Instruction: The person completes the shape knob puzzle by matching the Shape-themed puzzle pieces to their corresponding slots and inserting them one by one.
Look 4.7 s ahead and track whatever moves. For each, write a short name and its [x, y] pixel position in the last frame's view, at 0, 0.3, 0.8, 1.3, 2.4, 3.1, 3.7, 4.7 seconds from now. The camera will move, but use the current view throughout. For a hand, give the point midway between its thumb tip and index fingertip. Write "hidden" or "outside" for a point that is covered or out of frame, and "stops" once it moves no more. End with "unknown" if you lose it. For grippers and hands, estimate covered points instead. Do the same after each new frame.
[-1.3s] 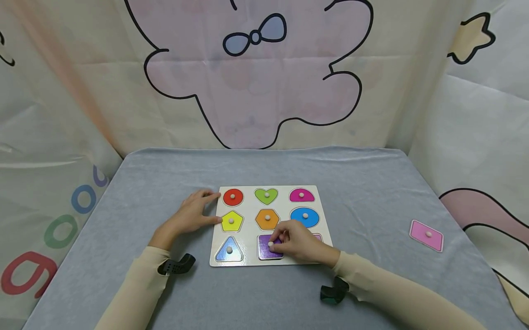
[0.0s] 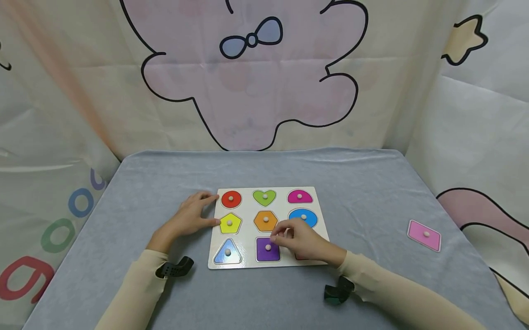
right hand: [274, 242] [282, 237] [297, 227] [319, 216] [373, 206] [403, 212] [420, 223] [431, 237]

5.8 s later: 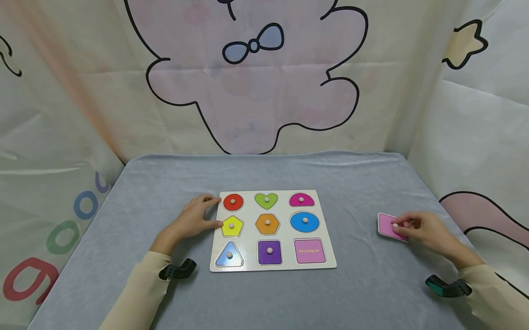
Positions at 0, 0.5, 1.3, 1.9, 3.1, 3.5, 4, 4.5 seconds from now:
pink rectangle puzzle piece: [393, 227] [381, 226] [368, 226] [356, 227] [330, 234] [323, 236] [317, 241] [311, 246]
right hand: [400, 228] [388, 228] [372, 228] [361, 230] [335, 236] [328, 238] [321, 244] [315, 248]

